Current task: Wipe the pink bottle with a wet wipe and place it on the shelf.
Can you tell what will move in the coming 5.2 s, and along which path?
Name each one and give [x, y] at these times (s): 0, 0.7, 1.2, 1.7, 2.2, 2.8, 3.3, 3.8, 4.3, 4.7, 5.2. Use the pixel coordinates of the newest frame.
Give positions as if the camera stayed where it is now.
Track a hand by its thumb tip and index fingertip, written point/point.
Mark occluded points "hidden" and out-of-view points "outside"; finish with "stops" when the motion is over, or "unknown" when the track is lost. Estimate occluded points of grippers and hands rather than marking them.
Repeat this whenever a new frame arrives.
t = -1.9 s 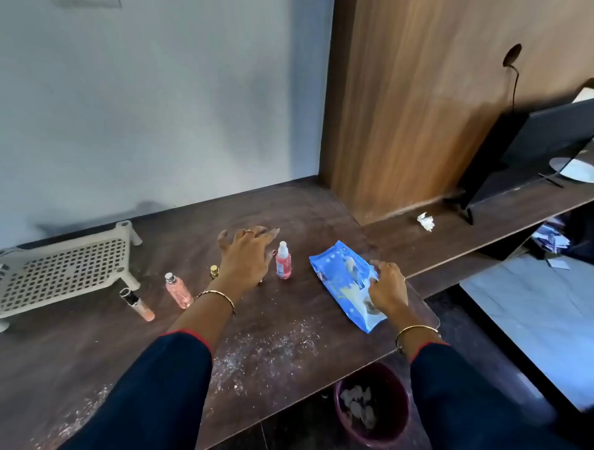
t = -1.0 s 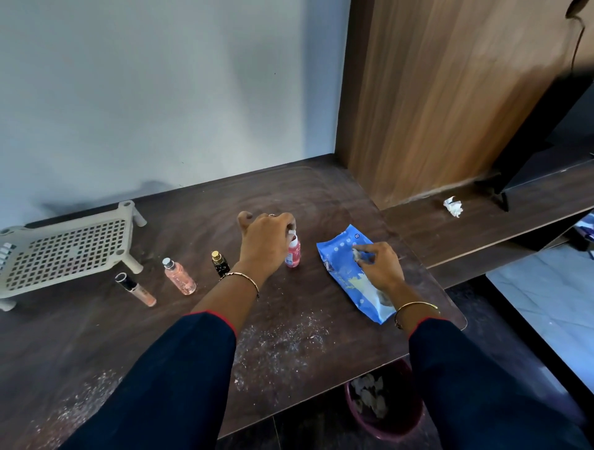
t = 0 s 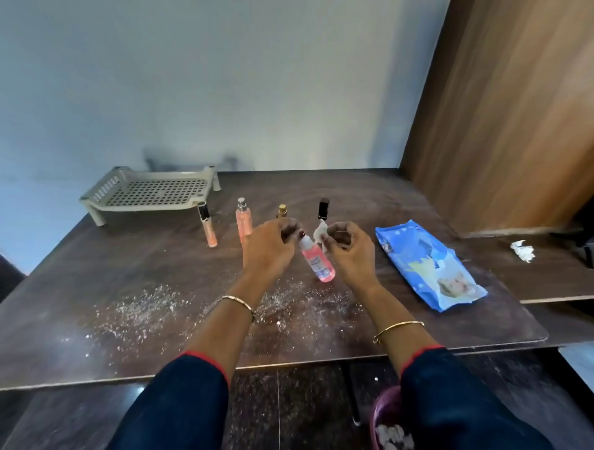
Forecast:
pink spray bottle with white cap: [316, 259] [295, 295] [292, 295] [290, 297] [285, 290] [285, 287] [285, 283] [290, 283] [295, 284] [288, 298] [285, 295]
white wet wipe: [321, 233] [311, 277] [292, 286] [284, 293] [290, 286] [287, 282] [291, 282] [292, 274] [313, 297] [287, 279] [291, 283]
left hand: [299, 230]/[303, 225] [286, 285]/[274, 266] [284, 295]/[277, 290] [281, 294]/[275, 290] [277, 296]/[273, 282] [276, 281]/[274, 280] [269, 274]/[268, 292] [266, 263]/[268, 276] [274, 251]/[266, 270] [288, 244]/[268, 265] [295, 264]/[291, 260]
right hand: [323, 237]/[328, 232] [323, 279]/[312, 272] [307, 290]/[297, 286] [296, 309]/[289, 301] [304, 288]/[293, 284] [300, 288]/[289, 283] [303, 284]/[295, 283] [298, 277]/[295, 273] [318, 298]/[315, 295] [288, 286]/[293, 281] [295, 289]/[299, 287]

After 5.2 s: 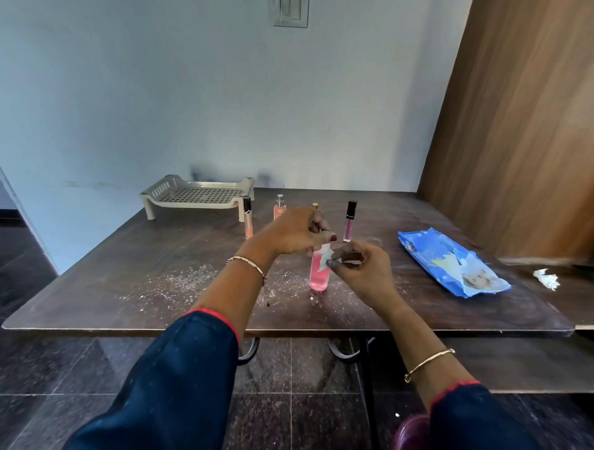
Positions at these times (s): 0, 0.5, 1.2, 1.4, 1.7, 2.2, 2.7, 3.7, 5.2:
white wet wipe: [326, 256] [314, 256] [306, 279] [321, 290] [333, 291] [338, 252] [323, 248] [324, 282] [317, 256]
left hand: [331, 237]/[327, 236] [332, 237]/[317, 237] [331, 240]/[313, 237] [331, 241]/[314, 238] [330, 243]/[314, 241] [315, 236]/[323, 234] [313, 238]/[323, 231] [315, 245]/[317, 233] [315, 245]/[313, 233]
right hand: [329, 263]/[333, 258] [318, 265]/[323, 262] [327, 291]/[317, 287] [340, 283]/[327, 279] [330, 282]/[332, 277] [345, 258]/[342, 250] [329, 260]/[312, 255] [327, 282]/[312, 276] [307, 266]/[313, 247]

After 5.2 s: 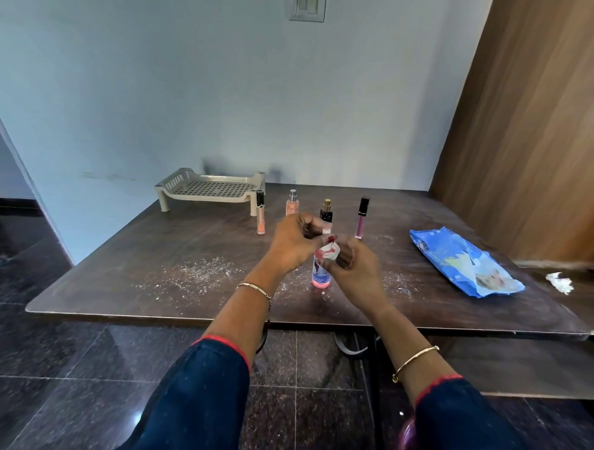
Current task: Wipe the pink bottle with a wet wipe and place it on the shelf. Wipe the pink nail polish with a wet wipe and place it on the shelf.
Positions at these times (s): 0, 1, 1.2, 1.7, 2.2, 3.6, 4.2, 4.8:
pink spray bottle with white cap: [321, 265] [332, 246] [324, 242] [324, 238] [313, 232] [228, 178] [232, 172] [239, 179]
white wet wipe: [330, 251] [346, 243] [342, 252] [337, 251] [331, 250] [282, 224] [279, 216] [282, 222]
left hand: [329, 240]/[327, 228] [327, 219]/[331, 203] [313, 215]/[314, 199] [337, 237]/[328, 196] [333, 244]/[315, 219] [245, 185]/[226, 177] [240, 180]/[229, 171] [243, 181]/[226, 170]
right hand: [320, 260]/[326, 242] [341, 237]/[317, 238] [337, 247]/[312, 247] [336, 248]/[315, 248] [319, 247]/[302, 245] [279, 223]/[286, 221] [276, 214]/[281, 208] [279, 221]/[285, 214]

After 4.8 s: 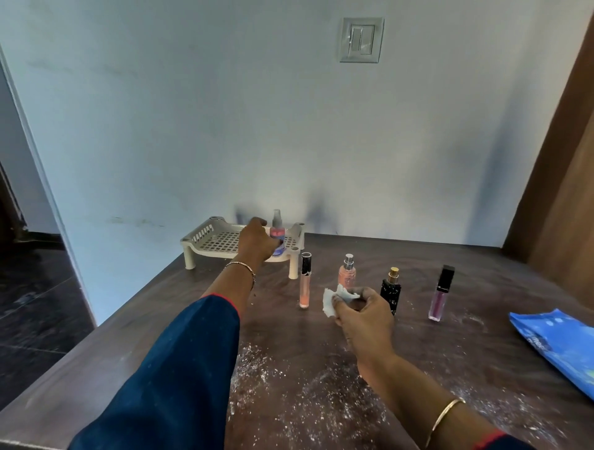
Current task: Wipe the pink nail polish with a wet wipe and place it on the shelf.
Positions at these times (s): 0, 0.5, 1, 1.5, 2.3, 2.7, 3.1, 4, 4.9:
white wet wipe: [336, 300] [408, 330] [484, 327] [483, 327] [490, 364] [478, 385] [465, 363] [437, 429] [450, 407]
pink nail polish tube with black cap: [441, 293] [441, 293] [441, 293] [442, 296] [443, 354] [440, 395] stops
left hand: [283, 238]/[263, 225] [362, 256]/[357, 240] [445, 261]/[434, 255] [458, 268]/[455, 266] [461, 327]/[464, 315] [459, 374]/[467, 360] [439, 356]/[466, 361] [445, 356]/[471, 354] [461, 352]/[451, 368]
right hand: [332, 297]/[339, 289] [400, 325]/[412, 323] [483, 323]/[490, 321] [477, 324]/[485, 322] [483, 365]/[505, 367] [470, 386]/[488, 385] [473, 373]/[466, 364] [433, 422]/[453, 426] [455, 411]/[447, 407]

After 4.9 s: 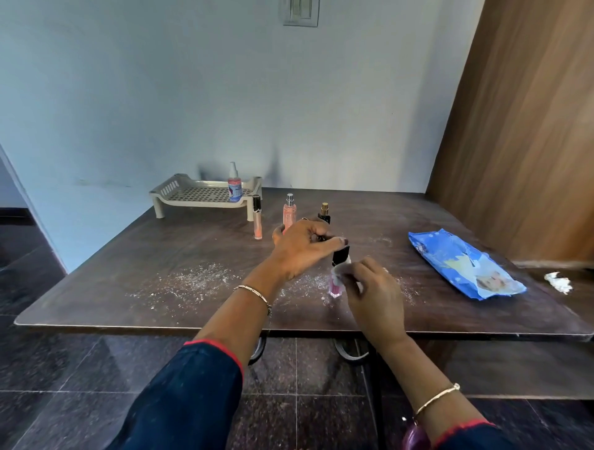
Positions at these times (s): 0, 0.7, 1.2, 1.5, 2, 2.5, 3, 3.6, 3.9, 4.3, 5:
white wet wipe: [340, 273] [326, 297] [359, 260] [344, 256] [336, 262] [331, 287] [335, 262] [327, 287] [342, 261] [334, 274] [326, 285]
left hand: [345, 238]/[340, 249] [351, 241]/[341, 248] [336, 241]/[344, 234] [334, 240]/[339, 236] [331, 239]/[338, 237] [333, 242]/[337, 239] [344, 244]/[341, 241] [338, 246]/[342, 242] [334, 242]/[341, 239] [331, 243]/[339, 240] [336, 247]/[338, 241]
right hand: [343, 275]/[338, 273] [345, 307]/[337, 303] [365, 258]/[362, 252] [348, 259]/[349, 246] [339, 263]/[341, 252] [328, 292]/[336, 285] [342, 267]/[340, 249] [335, 292]/[335, 282] [344, 265]/[340, 253] [338, 276]/[337, 269] [325, 286]/[334, 277]

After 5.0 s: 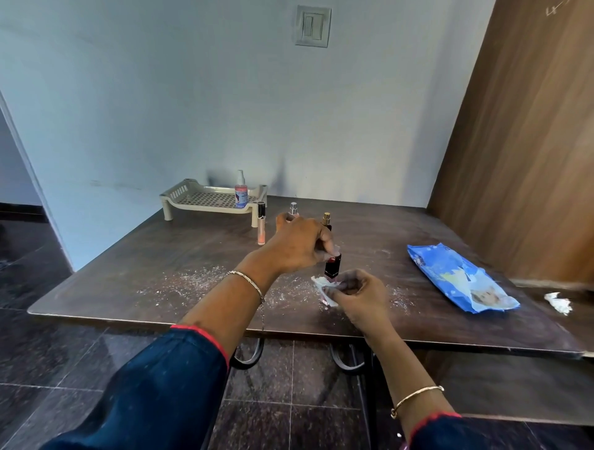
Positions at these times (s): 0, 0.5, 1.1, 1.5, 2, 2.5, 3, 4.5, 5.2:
white wet wipe: [324, 290] [336, 284] [335, 289] [326, 277] [324, 281] [333, 269] [325, 298] [335, 283] [345, 275]
pink nail polish tube with black cap: [331, 273] [331, 277] [335, 278] [333, 281] [331, 279] [332, 282] [333, 280] [329, 265] [307, 256]
left hand: [335, 255]/[337, 249] [332, 260]/[338, 248] [333, 258]/[338, 250] [319, 254]/[342, 251] [331, 253]/[340, 252] [346, 251]/[337, 251] [340, 260]/[338, 255] [333, 282]/[331, 272] [311, 261]/[313, 263]
right hand: [323, 292]/[332, 283] [339, 288]/[350, 280] [342, 292]/[340, 288] [335, 281]/[339, 276] [330, 279]/[338, 277] [338, 267]/[343, 259] [332, 295]/[340, 295] [317, 288]/[333, 289] [347, 280]/[350, 275]

